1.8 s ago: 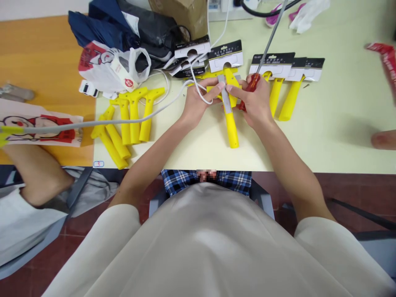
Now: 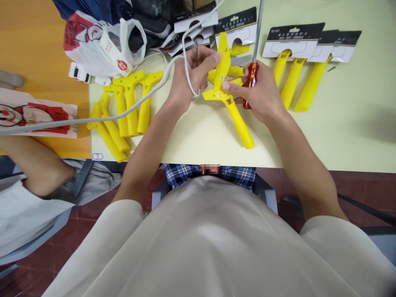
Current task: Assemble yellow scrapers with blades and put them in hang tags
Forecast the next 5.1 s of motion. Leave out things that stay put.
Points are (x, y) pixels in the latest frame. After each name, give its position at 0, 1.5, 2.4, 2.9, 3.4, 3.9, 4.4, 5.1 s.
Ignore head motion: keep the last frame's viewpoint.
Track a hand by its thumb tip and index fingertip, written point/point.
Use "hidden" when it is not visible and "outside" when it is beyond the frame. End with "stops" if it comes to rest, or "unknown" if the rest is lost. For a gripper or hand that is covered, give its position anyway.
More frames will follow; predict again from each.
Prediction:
yellow scraper: (234, 111) (237, 98) (243, 95) (241, 100) (242, 100) (244, 99) (244, 100) (242, 102)
metal scraper blade: hidden hidden (203, 46) (227, 45) (232, 61) (234, 59) (229, 70) (231, 70)
red-handled screwdriver: (254, 64) (260, 62) (268, 57) (259, 62) (262, 60) (266, 58) stops
left hand: (222, 54)/(217, 63) (225, 84)/(227, 63) (218, 41)/(220, 52) (219, 57)/(221, 53) (226, 66)/(228, 62) (229, 71)/(229, 59) (230, 70)/(227, 65) (233, 65)/(228, 66)
right hand: (219, 90)/(243, 79) (228, 74)/(246, 75) (234, 67)/(255, 70) (229, 76)/(247, 76) (231, 71)/(249, 73) (228, 79)/(254, 70) (230, 80)/(255, 69) (235, 78)/(254, 69)

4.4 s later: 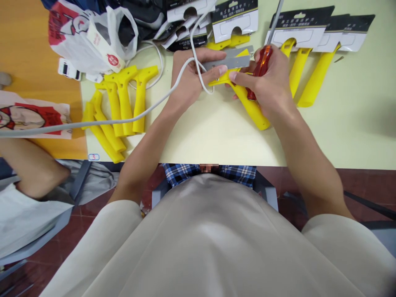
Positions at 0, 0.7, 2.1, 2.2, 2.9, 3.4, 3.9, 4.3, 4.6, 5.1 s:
yellow scraper: (244, 96) (241, 98) (270, 73) (270, 72) (236, 90) (229, 93) stops
metal scraper blade: (228, 64) (229, 63) (277, 0) (274, 2) (213, 46) (217, 54) (215, 54) (216, 57) (218, 59) (218, 56)
red-handled screwdriver: (268, 47) (270, 46) (325, 20) (327, 17) (281, 19) (263, 43) (259, 44) stops
left hand: (228, 63)/(225, 57) (231, 57)/(226, 59) (201, 91)/(221, 92) (218, 101)/(234, 94) (225, 58)/(213, 20) (212, 70)/(211, 52) (210, 70)/(213, 51) (210, 63)/(216, 53) (215, 65)/(219, 52) (217, 72)/(217, 56)
right hand: (228, 75)/(255, 61) (234, 71)/(255, 61) (300, 5)/(296, 39) outside/(295, 41) (229, 32)/(253, 40) (224, 53)/(247, 58) (221, 57)/(248, 60) (218, 66)/(245, 64) (221, 66)/(244, 62) (221, 61)/(247, 59)

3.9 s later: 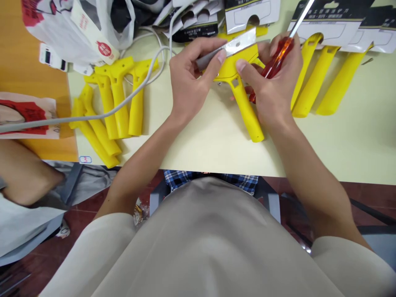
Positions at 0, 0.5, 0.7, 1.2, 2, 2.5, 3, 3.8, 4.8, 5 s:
metal scraper blade: (229, 49) (230, 52) (232, 55) (232, 51) (228, 53) (229, 58) (233, 58) (231, 58) (229, 57) (228, 57)
red-handled screwdriver: (290, 39) (284, 41) (286, 40) (286, 41) (277, 44) (281, 44) (280, 45) (287, 41) (295, 39) (295, 38)
left hand: (221, 68)/(226, 44) (223, 59)/(230, 47) (228, 62)/(235, 46) (230, 71)/(231, 51) (229, 61)/(227, 56) (228, 67)/(227, 57) (230, 65)/(231, 56) (224, 56)/(227, 53) (238, 63)/(242, 65) (236, 68)/(248, 49)
right hand: (240, 53)/(269, 58) (234, 64)/(263, 62) (236, 64)/(262, 59) (239, 58)/(267, 56) (232, 70)/(259, 68) (232, 70)/(262, 64) (232, 70)/(260, 63) (235, 64)/(265, 62) (244, 56)/(272, 65) (242, 60)/(270, 65)

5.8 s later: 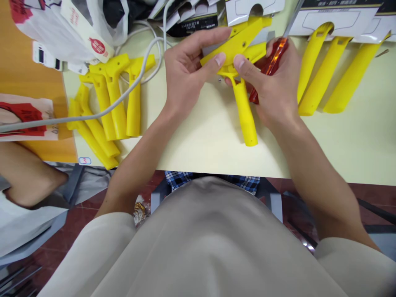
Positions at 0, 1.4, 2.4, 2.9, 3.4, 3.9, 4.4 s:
metal scraper blade: (254, 39) (249, 28) (232, 44) (243, 41) (241, 46) (248, 45) (248, 39)
red-handled screwdriver: (284, 39) (275, 44) (275, 45) (276, 42) (274, 46) (277, 42) (277, 42)
left hand: (223, 66)/(225, 33) (217, 61)/(221, 32) (225, 68)/(235, 31) (233, 60)/(246, 39) (224, 72)/(231, 38) (238, 68)/(247, 46) (233, 72)/(242, 40)
right hand: (239, 59)/(257, 57) (233, 70)/(256, 61) (231, 49)/(247, 59) (230, 55)/(249, 55) (235, 46)/(245, 55) (236, 59)/(247, 52) (246, 55)/(245, 54)

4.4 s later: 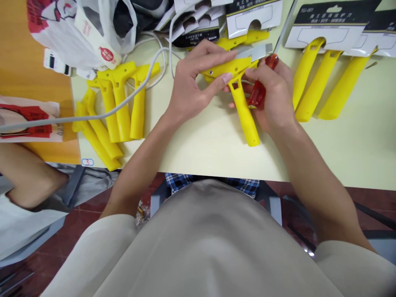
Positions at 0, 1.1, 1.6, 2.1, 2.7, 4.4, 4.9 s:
yellow scraper: (240, 100) (242, 98) (238, 102) (236, 111) (235, 112) (237, 113) (239, 108)
metal scraper blade: (247, 53) (249, 49) (249, 53) (243, 62) (225, 66) (222, 77) (230, 67)
red-handled screwdriver: (273, 55) (279, 52) (272, 55) (263, 60) (259, 63) (257, 65) (269, 58)
left hand: (233, 81)/(242, 53) (233, 76)/(243, 50) (231, 71)/(233, 60) (235, 69)/(228, 72) (220, 53)/(214, 73) (220, 88)/(224, 70) (220, 91)/(222, 66)
right hand: (246, 66)/(245, 64) (252, 49)/(257, 64) (233, 67)/(250, 69) (218, 84)/(243, 71) (219, 93)/(242, 79) (218, 92)/(244, 82) (225, 78)/(248, 72)

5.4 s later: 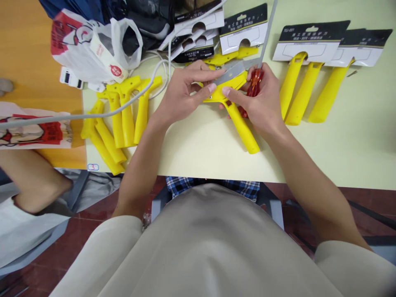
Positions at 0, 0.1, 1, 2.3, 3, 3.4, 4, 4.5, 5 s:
yellow scraper: (235, 114) (235, 114) (236, 113) (235, 109) (234, 105) (259, 81) (236, 102) (229, 109) (225, 111)
metal scraper blade: (225, 76) (226, 76) (229, 75) (233, 70) (235, 62) (268, 29) (234, 65) (224, 75) (230, 75)
red-handled screwdriver: (259, 69) (259, 69) (263, 66) (268, 63) (274, 58) (320, 41) (273, 62) (261, 67) (254, 70)
small screw: hidden hidden hidden hidden hidden hidden hidden (205, 62) (227, 83)
left hand: (219, 90)/(226, 71) (219, 89)/(226, 70) (223, 93)/(229, 73) (217, 82)/(230, 65) (215, 67)/(213, 61) (217, 92)/(207, 89) (218, 89)/(215, 93) (201, 57)/(201, 61) (224, 87)/(226, 83)
right hand: (218, 91)/(244, 83) (219, 91)/(246, 82) (222, 85)/(248, 80) (229, 80)/(248, 77) (235, 76)/(252, 74) (273, 42)/(290, 52) (235, 75)/(255, 73) (227, 85)/(244, 80) (226, 84)/(240, 84)

